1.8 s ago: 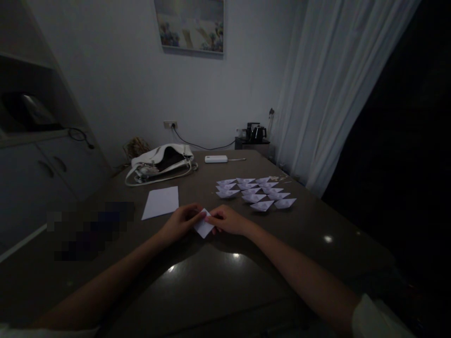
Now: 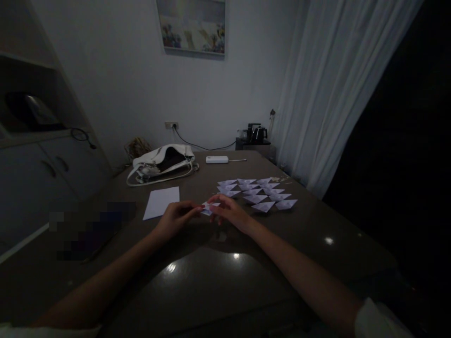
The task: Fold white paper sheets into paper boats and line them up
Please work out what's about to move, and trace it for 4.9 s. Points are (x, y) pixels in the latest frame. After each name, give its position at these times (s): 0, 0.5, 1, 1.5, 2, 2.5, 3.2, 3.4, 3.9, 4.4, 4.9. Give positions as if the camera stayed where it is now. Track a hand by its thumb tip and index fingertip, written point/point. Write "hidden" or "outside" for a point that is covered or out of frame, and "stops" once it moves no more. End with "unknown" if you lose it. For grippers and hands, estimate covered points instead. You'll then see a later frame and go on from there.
left hand: (202, 210)/(203, 214) (201, 206)/(200, 205) (201, 208)/(194, 207) (201, 207)/(195, 209) (204, 211)/(206, 207) (202, 207)/(202, 212) (203, 204)/(200, 212) (202, 202)/(199, 210) (205, 208)/(204, 207) (204, 208)/(204, 210) (205, 209)/(205, 211)
right hand: (210, 208)/(209, 204) (211, 209)/(215, 205) (210, 209)/(211, 206) (211, 210)/(211, 204) (210, 211)/(210, 209) (210, 208)/(214, 208) (209, 206)/(214, 207) (210, 206)/(214, 204) (209, 207)/(207, 205) (210, 206)/(212, 211) (210, 206)/(215, 212)

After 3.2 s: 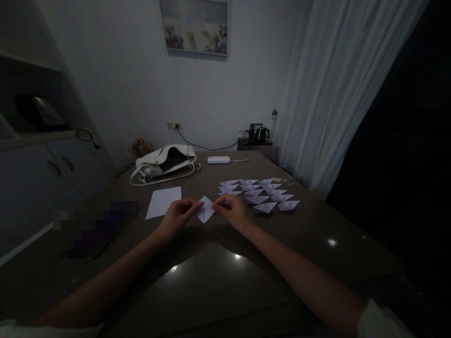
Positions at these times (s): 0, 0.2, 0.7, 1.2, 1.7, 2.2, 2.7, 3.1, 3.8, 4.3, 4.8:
folded white paper: (204, 209) (203, 209) (207, 213) (210, 212) (211, 213) (211, 213) (211, 214) (209, 218) (205, 213) (205, 216) (203, 218)
left hand: (204, 205)/(202, 212) (204, 202)/(201, 210) (207, 208)/(206, 207) (206, 208)/(206, 210) (207, 210)/(207, 212) (205, 204)/(207, 209) (208, 209)/(206, 218) (211, 214)/(206, 221) (209, 210)/(207, 214) (209, 211)/(207, 217) (208, 208)/(205, 219)
right hand: (211, 206)/(215, 207) (211, 206)/(215, 205) (210, 207)/(209, 205) (211, 206)/(213, 211) (211, 207)/(216, 213) (212, 205)/(217, 212) (212, 206)/(217, 213) (209, 209)/(212, 214) (211, 206)/(213, 211) (209, 211)/(212, 216) (207, 213)/(213, 218)

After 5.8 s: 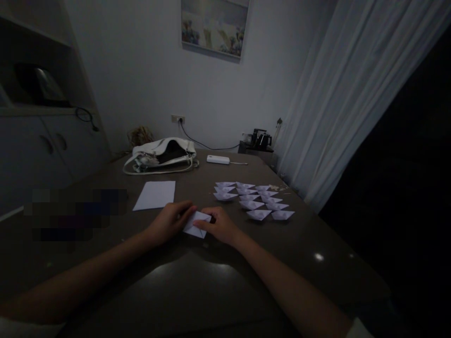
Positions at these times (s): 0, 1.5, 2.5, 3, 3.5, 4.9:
folded white paper: (197, 224) (203, 208) (202, 211) (199, 208) (198, 212) (200, 214)
left hand: (197, 210)/(189, 220) (197, 206)/(189, 217) (200, 217)/(203, 206) (199, 215)/(201, 196) (200, 215)/(205, 202) (201, 212)/(198, 223)
right hand: (193, 224)/(200, 226) (211, 197)/(213, 212) (205, 209)/(205, 208) (203, 215)/(203, 206) (203, 212)/(202, 206) (205, 205)/(203, 206)

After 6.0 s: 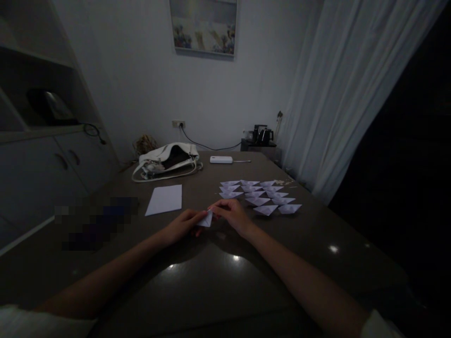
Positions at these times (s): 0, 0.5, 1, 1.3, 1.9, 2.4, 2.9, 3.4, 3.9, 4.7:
folded white paper: (206, 219) (208, 219) (208, 218) (209, 217) (210, 215) (211, 211) (213, 207) (212, 209) (207, 224) (207, 227)
left hand: (208, 211)/(203, 231) (210, 212)/(205, 229) (210, 214)/(204, 231) (208, 212)/(202, 232) (208, 212)/(201, 232) (208, 211)/(201, 228) (207, 210)/(202, 227) (207, 211)/(201, 227) (209, 220)/(204, 234) (210, 222)/(208, 233)
right hand: (210, 208)/(210, 211) (210, 207)/(209, 210) (209, 208)/(209, 211) (211, 205)/(211, 209) (213, 204)/(211, 207) (216, 201)/(214, 204) (220, 198)/(217, 199) (218, 200)/(216, 200) (208, 213)/(208, 216) (206, 217)/(210, 219)

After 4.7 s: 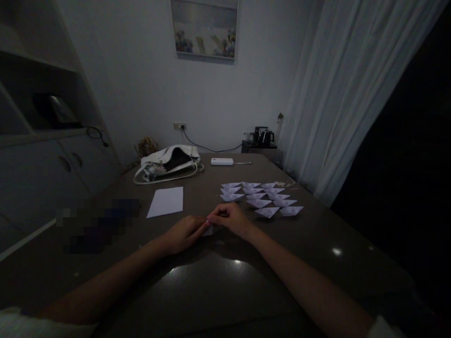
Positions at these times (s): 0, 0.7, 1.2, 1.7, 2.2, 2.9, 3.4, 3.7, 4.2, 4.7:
folded white paper: (209, 229) (208, 230) (209, 225) (210, 226) (209, 226) (210, 224) (213, 218) stops
left hand: (211, 224)/(209, 236) (211, 224)/(209, 236) (210, 224)/(206, 236) (211, 224)/(205, 237) (209, 224)/(204, 237) stops

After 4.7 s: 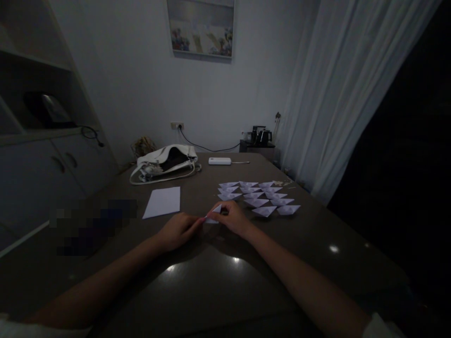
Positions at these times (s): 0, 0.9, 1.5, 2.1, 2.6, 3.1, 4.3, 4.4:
folded white paper: (213, 216) (211, 226) (209, 226) (210, 227) (210, 227) (210, 226) (210, 214) (210, 211)
right hand: (207, 215)/(210, 217) (206, 213)/(216, 225) (206, 213)/(211, 225) (206, 214)/(210, 226) (206, 215)/(209, 226) (206, 215)/(210, 226) (209, 208)/(205, 209) (205, 216)/(206, 216)

